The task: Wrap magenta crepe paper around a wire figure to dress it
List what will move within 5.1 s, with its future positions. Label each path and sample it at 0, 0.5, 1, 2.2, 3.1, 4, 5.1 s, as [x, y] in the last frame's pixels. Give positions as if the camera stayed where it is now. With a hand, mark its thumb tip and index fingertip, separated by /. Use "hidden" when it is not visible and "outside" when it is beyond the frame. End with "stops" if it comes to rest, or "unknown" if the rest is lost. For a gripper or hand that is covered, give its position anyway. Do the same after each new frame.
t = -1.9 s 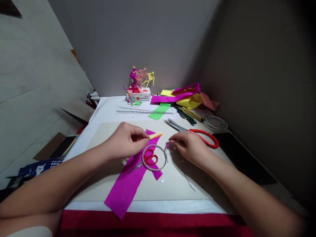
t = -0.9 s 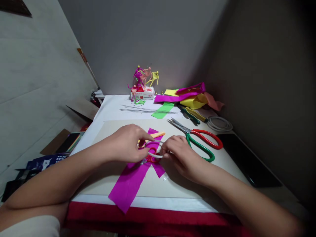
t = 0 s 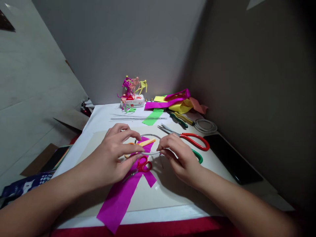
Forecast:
thin, nearly empty tape roll: [148, 144] [151, 138] [149, 147] [139, 133] hidden hidden hidden
white double-sided tape roll: [204, 124] [204, 124] [204, 124] [204, 124] [205, 115] [149, 151] [147, 145]
left hand: [138, 151]/[147, 151] [137, 146]/[145, 147] [137, 150]/[143, 154] [132, 136]/[133, 142] [143, 158]/[129, 172] [147, 162]/[147, 173] [151, 162]/[159, 166]
right hand: [164, 151]/[159, 155] [164, 150]/[157, 151] [163, 144]/[161, 147] [205, 119]/[207, 115] [203, 110]/[207, 111] [157, 145]/[155, 140] [157, 157]/[156, 149]

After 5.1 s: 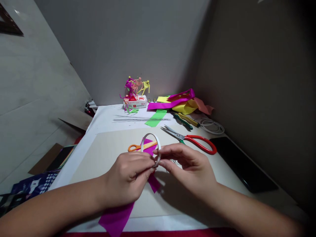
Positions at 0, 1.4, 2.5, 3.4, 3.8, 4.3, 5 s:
white double-sided tape roll: [151, 150] [145, 157] [139, 151] [139, 141] [140, 159] [146, 160] [146, 157]
small magenta crepe paper strip: [154, 184] [154, 184] [154, 184] [164, 149] [156, 169] [155, 177] [155, 177]
left hand: [155, 168]/[163, 172] [150, 169]/[151, 180] [136, 158]/[134, 173] [146, 140]/[152, 147] [158, 165]/[143, 182] [158, 173]/[146, 182] [156, 167]/[148, 175]
right hand: [161, 163]/[160, 155] [161, 165]/[159, 168] [172, 164]/[170, 168] [175, 147]/[184, 141] [160, 193]/[159, 203] [159, 161]/[168, 150] [159, 164]/[161, 166]

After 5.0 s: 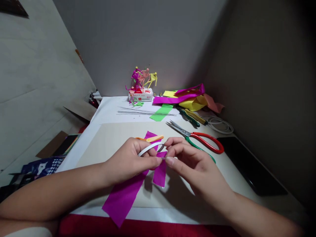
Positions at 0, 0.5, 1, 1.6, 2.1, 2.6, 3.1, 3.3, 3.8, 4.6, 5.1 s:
white double-sided tape roll: [151, 149] [152, 153] [152, 153] [152, 153] [153, 154] [153, 154] [153, 154] [152, 153] [152, 152] [149, 153] [138, 153]
small magenta crepe paper strip: [160, 170] [160, 174] [164, 171] [163, 169] [163, 169] [166, 174] [160, 177] [157, 175] [159, 177] [169, 163] [172, 172]
left hand: [162, 160]/[154, 168] [161, 162]/[151, 169] [163, 159]/[155, 174] [162, 160]/[156, 173] [163, 163]/[160, 174] unknown
right hand: [167, 157]/[169, 160] [165, 157]/[165, 159] [167, 154]/[169, 157] [167, 156]/[169, 161] [166, 156]/[168, 159] [165, 157]/[167, 161] [165, 159]/[165, 162] [166, 159]/[164, 161] [163, 157]/[159, 159] [167, 150]/[166, 153] [164, 160]/[165, 160]

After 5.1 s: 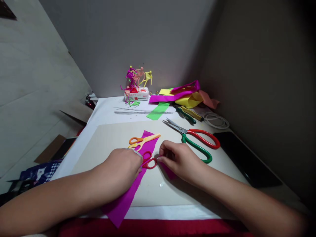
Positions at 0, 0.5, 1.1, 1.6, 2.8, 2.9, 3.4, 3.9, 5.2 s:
white double-sided tape roll: [135, 153] [126, 150] [129, 145] [131, 150] [138, 149] [143, 155] [149, 147] [146, 148] [146, 150]
small magenta crepe paper strip: [168, 170] [162, 169] [159, 159] [155, 163] [158, 175] stops
long magenta crepe paper strip: [128, 194] [122, 187] [118, 179] [114, 178] [104, 192] stops
small red scissors: [145, 163] [145, 163] [137, 160] [138, 160] [143, 160] stops
left hand: [141, 166]/[134, 171] [130, 164]/[131, 172] [129, 162]/[129, 166] [127, 163]/[124, 168] [148, 154]/[144, 163] [151, 161]/[151, 171] [159, 160]/[159, 173] [158, 167]/[158, 177] [154, 163]/[152, 177]
right hand: [161, 159]/[162, 159] [159, 158]/[156, 156] [157, 151]/[155, 150] [153, 153]/[149, 154] [158, 163]/[150, 159] [159, 158]/[151, 151] [166, 156]/[160, 145] [164, 161]/[160, 158] [168, 158]/[163, 161]

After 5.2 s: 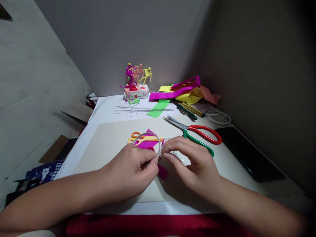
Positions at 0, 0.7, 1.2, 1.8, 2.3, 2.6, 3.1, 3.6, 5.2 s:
white double-sided tape roll: [147, 147] [151, 150] [154, 155] [139, 125] [145, 145] [148, 159] [144, 165] [144, 166] [150, 171]
left hand: [155, 160]/[153, 174] [153, 161]/[145, 172] [156, 160]/[147, 175] [138, 130]/[136, 146] [148, 158]/[143, 165] [148, 178]/[142, 180] [145, 200]/[155, 186] [142, 205]/[157, 185] [142, 196]/[159, 184]
right hand: [169, 154]/[165, 158] [171, 157]/[166, 159] [173, 161]/[168, 162] [192, 147]/[190, 144] [167, 171]/[164, 176] [168, 168]/[169, 175] [165, 171]/[167, 177] [167, 172]/[166, 176] [171, 187]/[165, 173]

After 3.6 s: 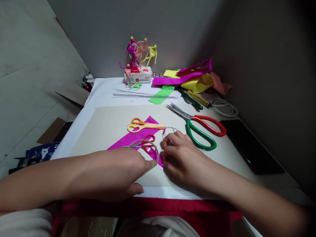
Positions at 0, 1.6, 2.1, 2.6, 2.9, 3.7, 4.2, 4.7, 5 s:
white double-sided tape roll: [144, 152] [150, 158] [149, 157] [152, 149] [147, 137] [151, 137] stops
small magenta crepe paper strip: [160, 160] [156, 157] [156, 157] [156, 157] [158, 158] [165, 141] [163, 156] [167, 157] [164, 152]
left hand: [140, 189]/[156, 171] [141, 181]/[158, 171] [137, 184]/[163, 165] [155, 162]/[153, 168] [149, 136]/[147, 135] [166, 149]/[147, 157] [163, 153]/[154, 165] [166, 152]/[159, 163] [165, 145]/[159, 159]
right hand: [167, 160]/[166, 163] [170, 174]/[165, 161] [170, 158]/[168, 154] [170, 152]/[157, 144] [162, 151]/[162, 151] [175, 143]/[178, 147] [164, 150]/[162, 146] [165, 144]/[167, 149] [175, 145]/[171, 144]

